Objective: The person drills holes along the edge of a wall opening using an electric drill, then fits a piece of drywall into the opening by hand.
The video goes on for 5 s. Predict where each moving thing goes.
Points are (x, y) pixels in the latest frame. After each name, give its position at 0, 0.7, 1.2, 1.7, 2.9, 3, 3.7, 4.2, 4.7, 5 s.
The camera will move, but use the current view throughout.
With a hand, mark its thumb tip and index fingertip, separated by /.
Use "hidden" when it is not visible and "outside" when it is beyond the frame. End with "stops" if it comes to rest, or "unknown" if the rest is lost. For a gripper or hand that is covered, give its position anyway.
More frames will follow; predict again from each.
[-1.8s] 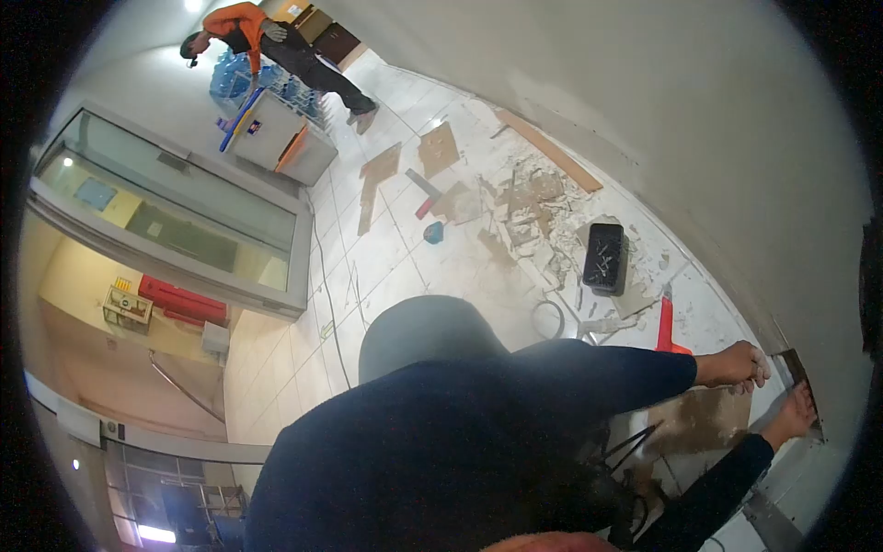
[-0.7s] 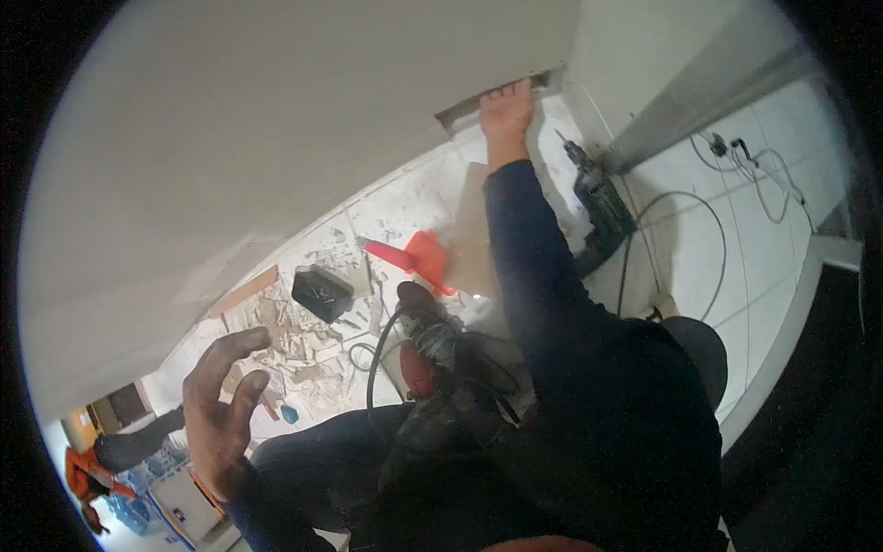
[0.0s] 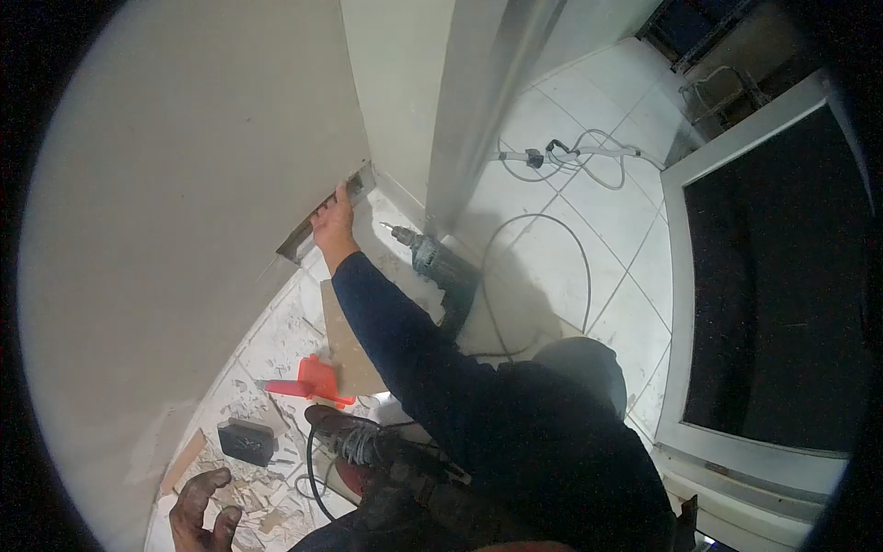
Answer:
teal electric drill: (446, 272) (446, 272) (446, 272) (446, 272) (433, 275) (432, 273) (429, 278) (413, 303) (374, 319) (366, 321)
left hand: (233, 510)/(223, 478) (252, 509)/(229, 475) (258, 499)/(237, 464) (185, 466)/(185, 461) (226, 433)/(227, 434) (224, 431)/(226, 431) (257, 346)/(250, 338) (325, 268)/(331, 263) (293, 253)/(300, 252) (293, 253)/(303, 252)
right hand: (344, 179)/(329, 178) (306, 212)/(288, 208) (309, 218)/(291, 217) (324, 223)/(311, 222) (456, 285)/(462, 289) (446, 290)/(457, 284) (450, 260)/(434, 262) (443, 304)/(414, 300) (398, 314)/(380, 315) (390, 316)/(372, 315)

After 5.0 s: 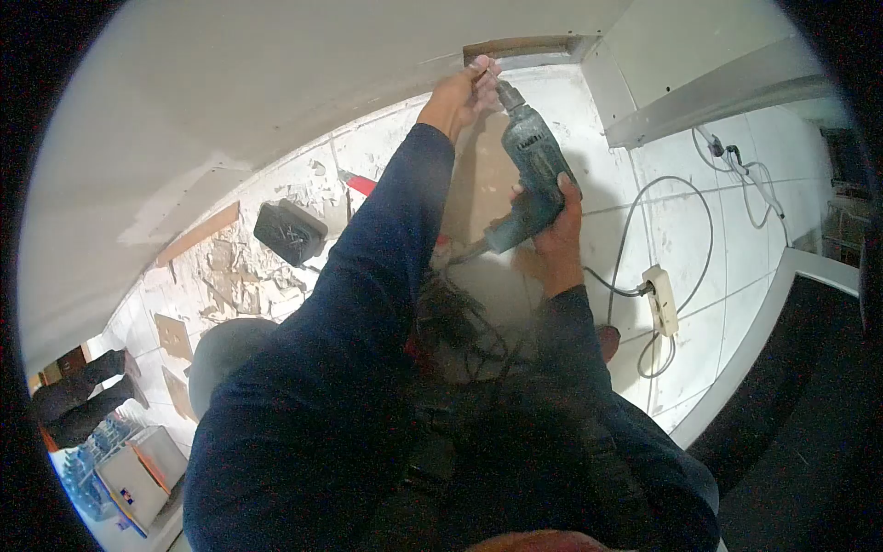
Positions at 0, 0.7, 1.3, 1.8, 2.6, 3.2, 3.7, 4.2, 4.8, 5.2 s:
teal electric drill: (535, 164) (524, 144) (523, 143) (520, 141) (521, 136) (535, 136) (541, 133) stops
small black screw: (490, 70) (496, 56) (492, 54) (489, 54) (486, 48) hidden hidden (512, 44) stops
left hand: (482, 60)/(491, 65) (489, 49)/(501, 49) (484, 51)/(496, 47) (482, 51)/(494, 48) (481, 44)/(495, 45) (509, 44)/(521, 39) (518, 42)/(531, 40) (506, 53)/(514, 58) (508, 42)/(514, 42) (509, 41)/(515, 43)
right hand: (564, 176)/(538, 165) (533, 161)/(528, 150) (530, 163)/(534, 148) (525, 161)/(532, 146) (528, 158)/(543, 142) (542, 159)/(551, 143) (551, 156)/(557, 144) (553, 155)/(556, 141) stops

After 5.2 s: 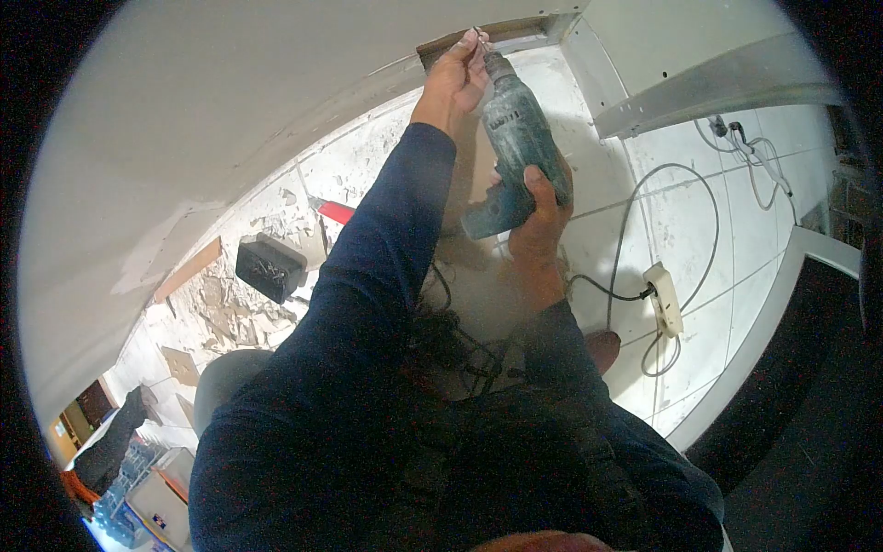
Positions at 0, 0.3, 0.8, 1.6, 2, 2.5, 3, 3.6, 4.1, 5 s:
teal electric drill: (520, 142) (521, 143) (522, 139) (518, 138) (525, 137) (521, 132) (536, 123) (522, 127) (526, 126) (526, 121)
left hand: (469, 32)/(476, 33) (469, 34)/(471, 33) (476, 31)/(478, 32) (467, 33)/(476, 34) (450, 40)/(447, 40) (521, 60)/(524, 67) (543, 21)/(529, 43) (442, 34)/(447, 30) (435, 32)/(443, 30) (410, 33)/(436, 29)
right hand: (533, 169)/(537, 148) (533, 171)/(540, 150) (538, 168)/(543, 147) (528, 171)/(541, 147) (532, 165)/(546, 142) (529, 163)/(548, 141) (545, 156)/(555, 135) (530, 159)/(547, 137) (534, 150)/(560, 130) (534, 151)/(556, 132)

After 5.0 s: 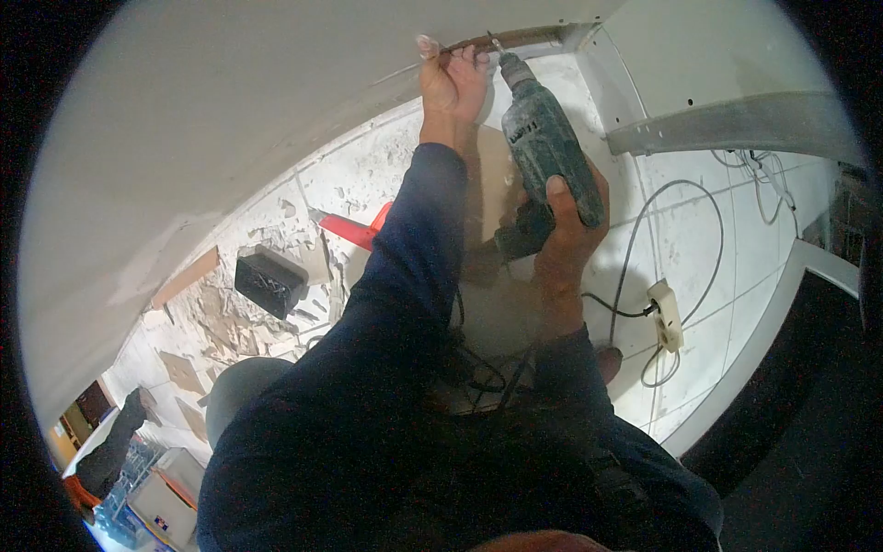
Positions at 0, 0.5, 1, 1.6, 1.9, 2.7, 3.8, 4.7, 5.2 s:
teal electric drill: (545, 146) (540, 141) (537, 140) (538, 138) (538, 138) (538, 136) (537, 136) (536, 140) (586, 183)
left hand: (419, 40)/(448, 35) (421, 38)/(448, 34) (424, 41)/(447, 40) (423, 38)/(448, 38) (420, 39)/(446, 39) (421, 39)/(450, 36) (420, 37)/(449, 32) (428, 38)/(451, 34) (494, 37)/(497, 35)
right hand: (553, 181)/(574, 159) (548, 176)/(573, 154) (546, 174)/(572, 151) (546, 171)/(570, 151) (545, 170)/(567, 148) (547, 167)/(570, 148) (554, 168)/(566, 152) (553, 168)/(566, 146) (604, 205)/(591, 189)

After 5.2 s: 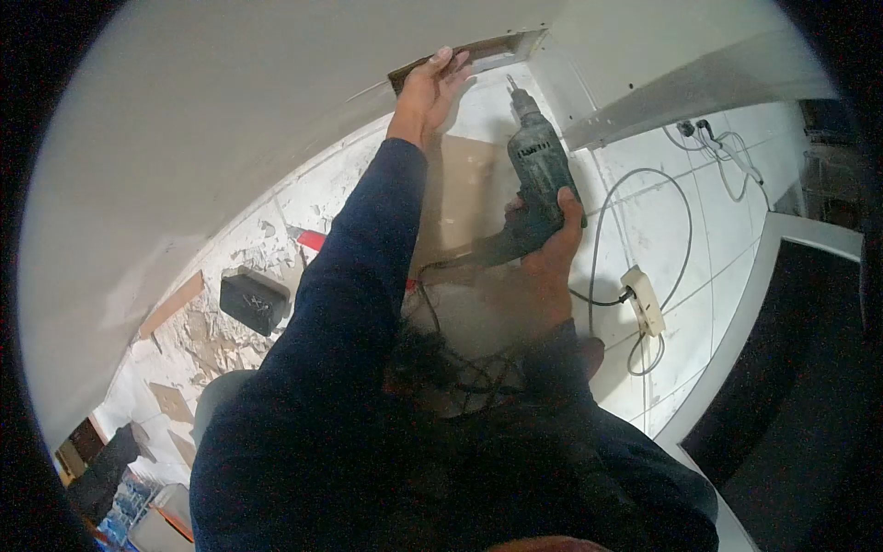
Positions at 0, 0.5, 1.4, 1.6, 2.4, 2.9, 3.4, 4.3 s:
teal electric drill: (541, 174) (559, 129) (557, 122) (559, 124) (554, 114) (571, 196) (567, 215) (569, 215)
left hand: (448, 52)/(451, 50) (519, 37)/(540, 44) (508, 39)/(533, 38) (507, 42)/(536, 39) (525, 43)/(532, 57) (456, 79)/(461, 71) (462, 51)/(462, 45) (495, 47)/(496, 39)
right hand: (559, 191)/(547, 180) (580, 142)/(577, 132) (578, 140)/(576, 129) (577, 137)/(585, 124) (575, 121)/(567, 115) (604, 204)/(583, 191) (598, 219)/(576, 213) (594, 222)/(593, 247)

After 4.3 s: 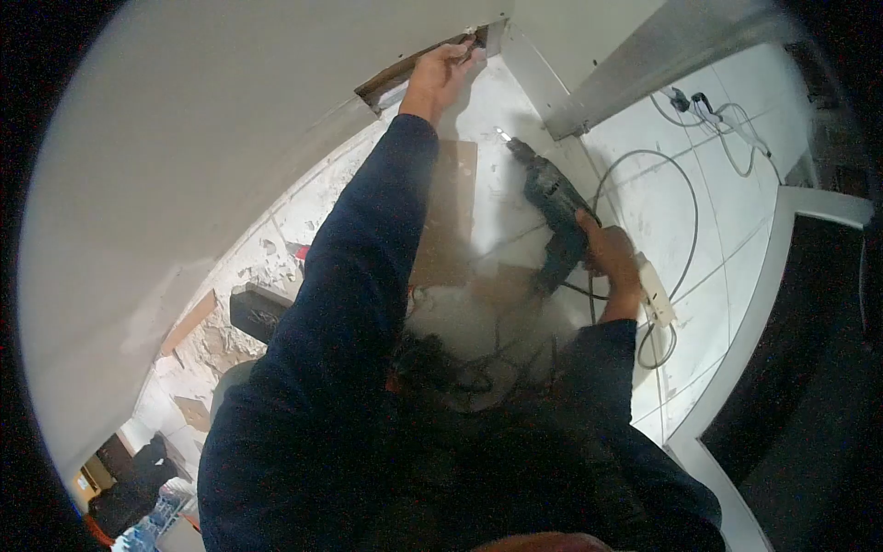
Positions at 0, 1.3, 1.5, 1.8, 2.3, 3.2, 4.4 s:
left hand: (459, 45)/(459, 37) (400, 65)/(395, 65) (400, 62)/(397, 64) (400, 68)/(395, 67) (395, 69)/(395, 67) (395, 86)/(392, 69) (234, 307)/(232, 307)
right hand: (583, 212)/(586, 238) (477, 38)/(477, 35) (477, 48)/(479, 41) (472, 135)/(486, 147) (473, 141)/(478, 138) (507, 149)/(504, 150) (470, 130)/(467, 126)

